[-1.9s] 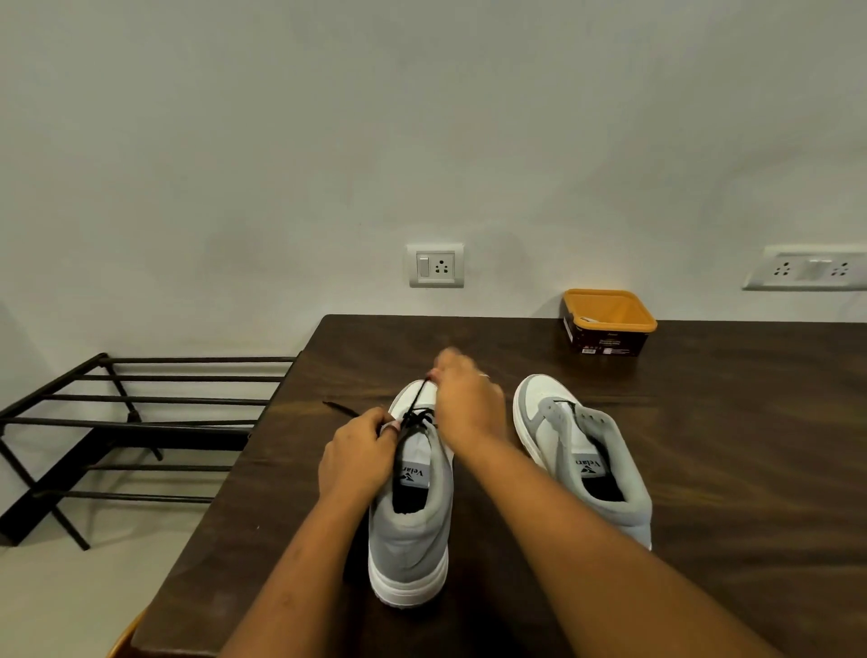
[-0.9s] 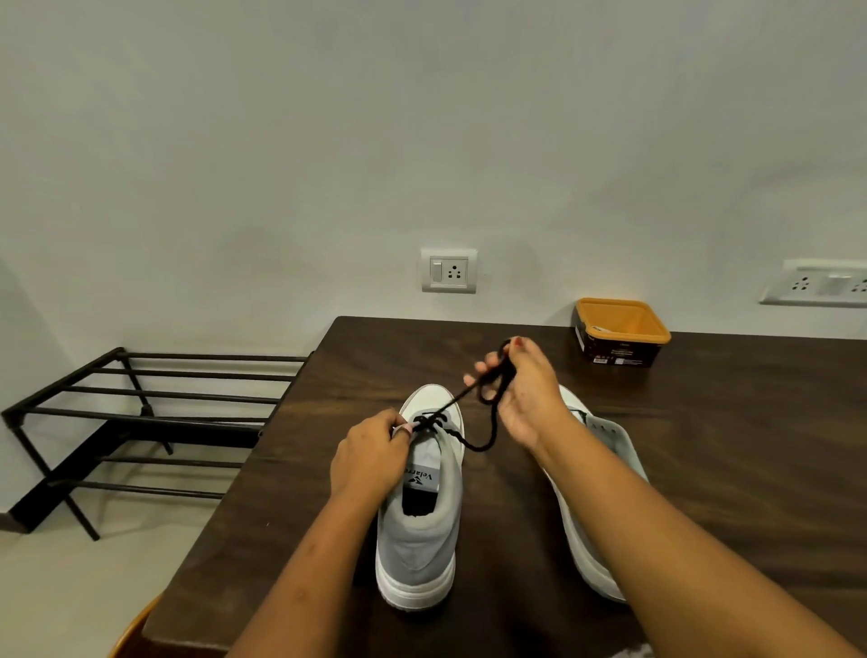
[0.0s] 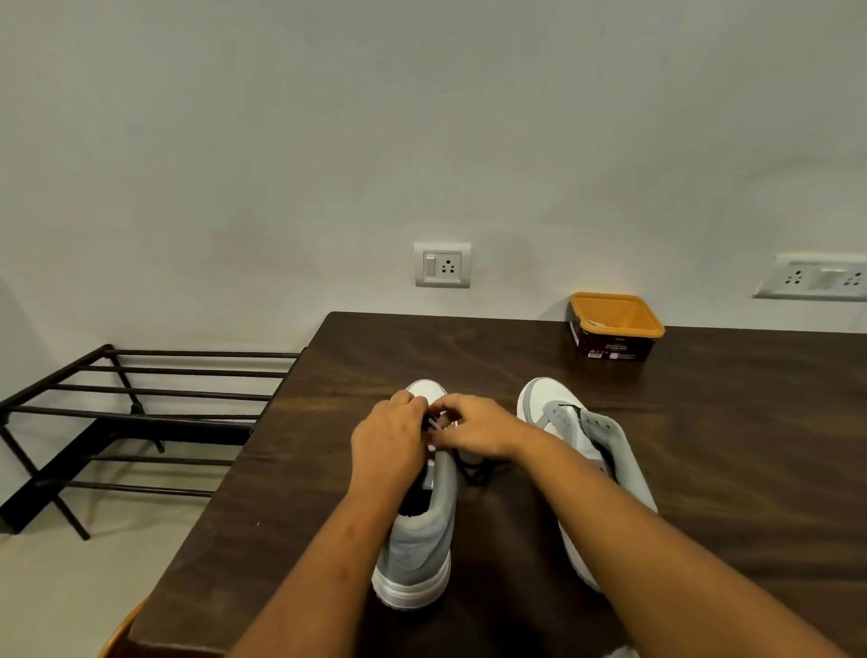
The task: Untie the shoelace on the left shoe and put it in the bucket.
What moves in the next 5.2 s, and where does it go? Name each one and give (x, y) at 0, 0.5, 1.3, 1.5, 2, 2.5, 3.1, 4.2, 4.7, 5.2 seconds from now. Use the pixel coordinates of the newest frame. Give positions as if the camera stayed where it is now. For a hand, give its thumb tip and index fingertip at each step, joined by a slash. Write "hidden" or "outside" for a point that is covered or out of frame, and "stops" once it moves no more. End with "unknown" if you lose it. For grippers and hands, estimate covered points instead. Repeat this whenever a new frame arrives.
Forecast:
black shoelace: (461, 454) (415, 416) (439, 437) (422, 417) (417, 421) (435, 424) (371, 439) (361, 440) (364, 487) (418, 425)
left hand: (422, 410)/(424, 406) (380, 399)/(386, 402) (424, 408)/(424, 412) (410, 402)/(418, 409) (411, 427)/(416, 419) (418, 403)/(421, 401) (312, 372)/(317, 373) (249, 391)/(253, 390) (400, 426)/(391, 430) (406, 426)/(418, 412)
right hand: (423, 433)/(421, 410) (430, 422)/(427, 419) (437, 420)/(437, 424) (432, 419)/(434, 418) (435, 421)/(436, 421) (436, 419)/(441, 421) (437, 420)/(438, 420) (437, 417)/(442, 420) (449, 424)/(423, 411) (439, 428)/(428, 429)

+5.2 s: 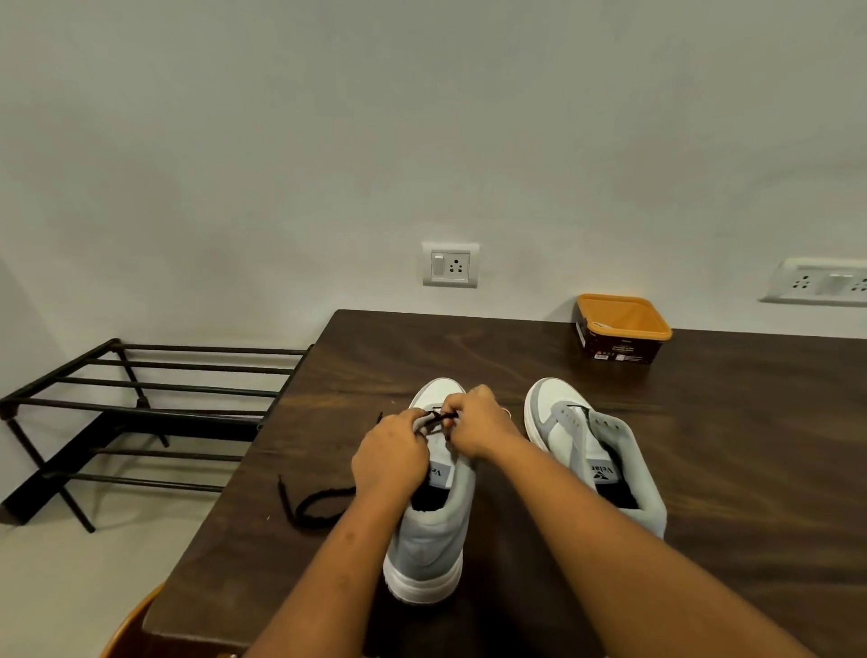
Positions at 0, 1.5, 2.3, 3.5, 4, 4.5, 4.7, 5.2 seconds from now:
grey and white sneaker: (432, 497) (439, 491) (442, 491) (440, 496) (436, 492) (448, 498) stops
black shoelace: (428, 423) (453, 409) (458, 405) (368, 471) (442, 414) (340, 474) (343, 483) (422, 414)
left hand: (417, 424)/(428, 410) (414, 419)/(426, 410) (414, 417)/(425, 405) (438, 411)/(442, 405) (432, 381)/(430, 410) (445, 410)/(450, 407) (449, 399)/(453, 405) (435, 390)/(432, 392)
right hand: (449, 426)/(438, 427) (537, 359)/(526, 346) (531, 336)/(519, 340) (450, 432)/(445, 424) (454, 412)/(457, 421) (466, 415)/(467, 416) (461, 410)/(464, 416) (470, 414)/(468, 418)

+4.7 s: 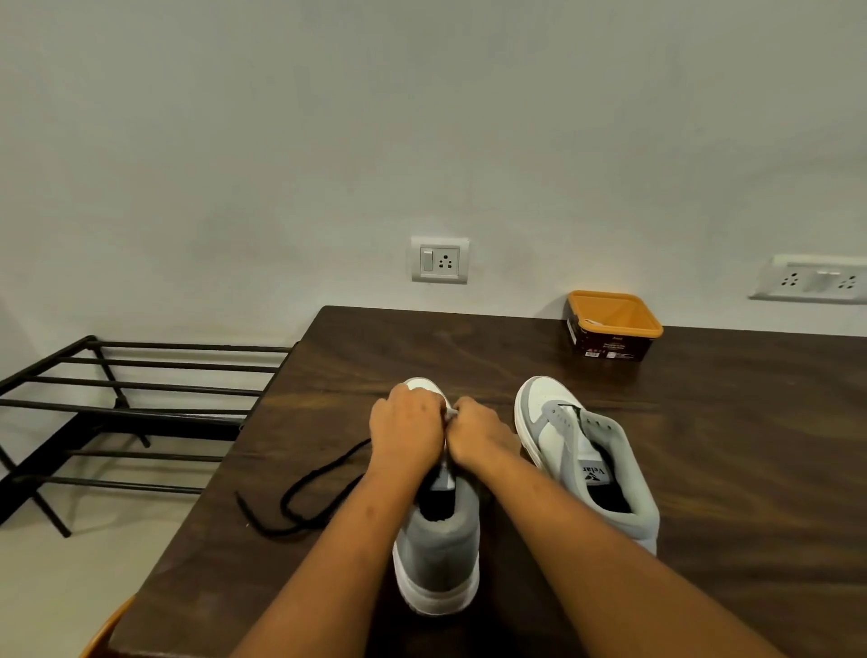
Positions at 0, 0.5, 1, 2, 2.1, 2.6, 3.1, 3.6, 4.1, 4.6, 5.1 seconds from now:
black shoelace: (325, 488) (408, 416) (412, 416) (327, 495) (409, 419) (362, 494) (330, 486) (341, 480) (335, 485) (456, 412) (439, 407)
left hand: (436, 400)/(441, 405) (421, 390)/(418, 392) (388, 376)/(402, 374) (426, 391)/(431, 402) (382, 361)/(389, 367) (396, 421)/(356, 383) (431, 427)/(435, 419) (424, 412)/(425, 413) (424, 412)/(426, 416) (416, 407)/(417, 410) (418, 408)/(418, 409)
right hand: (449, 411)/(452, 417) (458, 415)/(456, 419) (461, 415)/(460, 419) (456, 413)/(460, 419) (464, 416)/(466, 419) (456, 430)/(441, 407) (464, 400)/(464, 405) (487, 402)/(460, 376) (441, 411)/(439, 416) (526, 345)/(510, 342) (443, 390)/(447, 398)

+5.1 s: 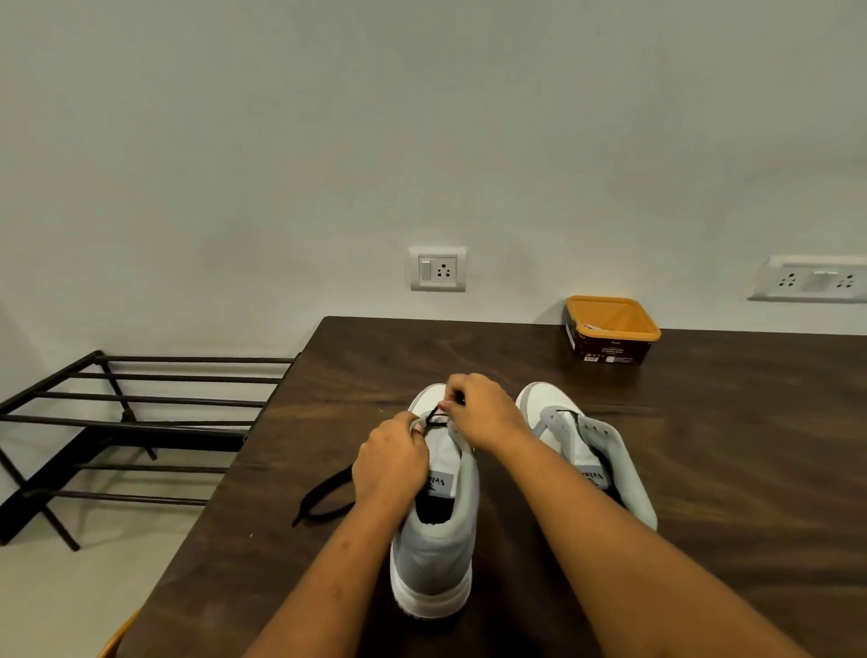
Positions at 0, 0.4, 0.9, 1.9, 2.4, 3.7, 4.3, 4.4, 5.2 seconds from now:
black shoelace: (438, 415) (453, 410) (428, 418) (451, 418) (448, 409) (505, 387) (500, 416) (505, 387) (475, 444)
left hand: (417, 416)/(417, 417) (410, 413)/(408, 425) (410, 415)/(413, 413) (405, 416)/(412, 412) (409, 416)/(420, 395) (400, 418)/(408, 415) (397, 420)/(403, 415) (397, 424)/(405, 417) (408, 448)/(400, 403)
right hand: (442, 398)/(446, 405) (510, 353)/(498, 354) (427, 413)/(431, 410) (472, 392)/(468, 388) (475, 397)/(461, 406) (543, 343)/(534, 344) (494, 361)/(484, 376) (526, 342)/(510, 351) (458, 403)/(460, 414)

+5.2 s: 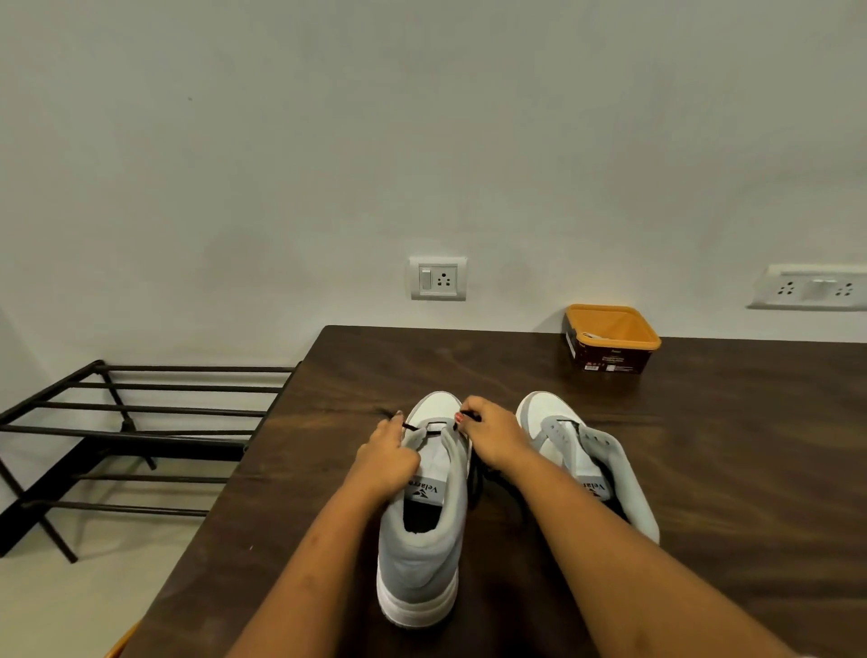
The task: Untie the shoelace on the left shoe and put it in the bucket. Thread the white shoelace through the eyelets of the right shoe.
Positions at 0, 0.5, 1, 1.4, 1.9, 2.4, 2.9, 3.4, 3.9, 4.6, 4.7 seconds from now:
grey and white sneaker: (425, 513) (427, 509) (423, 502) (430, 504) (425, 503) (412, 487) stops
black shoelace: (475, 454) (482, 433) (519, 453) (485, 511) (480, 520) (431, 462) (139, 528) outside outside stops
left hand: (408, 458)/(399, 413) (404, 440)/(414, 420) (393, 428)/(406, 407) (431, 405)/(447, 390) (433, 436)/(446, 418) (446, 508)/(444, 447) outside/(14, 581) outside outside (94, 654)/(106, 622) (103, 629)/(113, 599)
right hand: (458, 413)/(460, 424) (509, 386)/(496, 383) (522, 376)/(516, 387) (489, 505)/(475, 445) (504, 525)/(490, 500) (430, 486)/(417, 479) outside outside outside outside outside

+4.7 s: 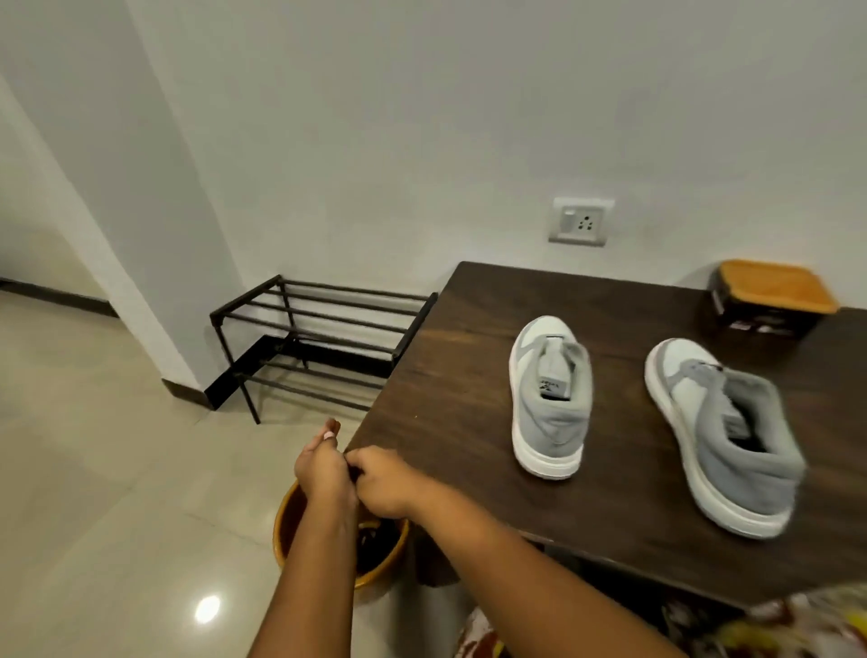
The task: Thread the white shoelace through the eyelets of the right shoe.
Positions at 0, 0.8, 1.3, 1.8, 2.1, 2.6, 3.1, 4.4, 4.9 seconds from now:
grey and white sneaker: (550, 396) (550, 396) (546, 376) (505, 368) stops
grey and white sneaker: (725, 434) (725, 434) (718, 428) (688, 414) (666, 382) (639, 365) (674, 409) (716, 425) (709, 427)
orange and brown plastic tub: (772, 297) (772, 297) (772, 297) (772, 297) (772, 297) (770, 296) (846, 357) (853, 418) (853, 418)
white shoelace: hidden hidden hidden hidden hidden hidden hidden (817, 372) (741, 319)
left hand: (335, 438)/(335, 424) (702, 383)/(730, 373) (590, 403)/(604, 365) (565, 375)/(565, 359) (694, 343)/(685, 314) (677, 365)/(682, 332) (717, 398)/(704, 369) (761, 363)/(764, 347) (739, 323)/(745, 310)
right hand: (357, 481)/(336, 477) (707, 389)/(686, 375) (681, 449)/(690, 384) (662, 413)/(668, 373) (699, 310)/(689, 292) (752, 327)/(756, 290) (848, 378)/(830, 363) (849, 381)/(807, 368) (831, 344)/(794, 317)

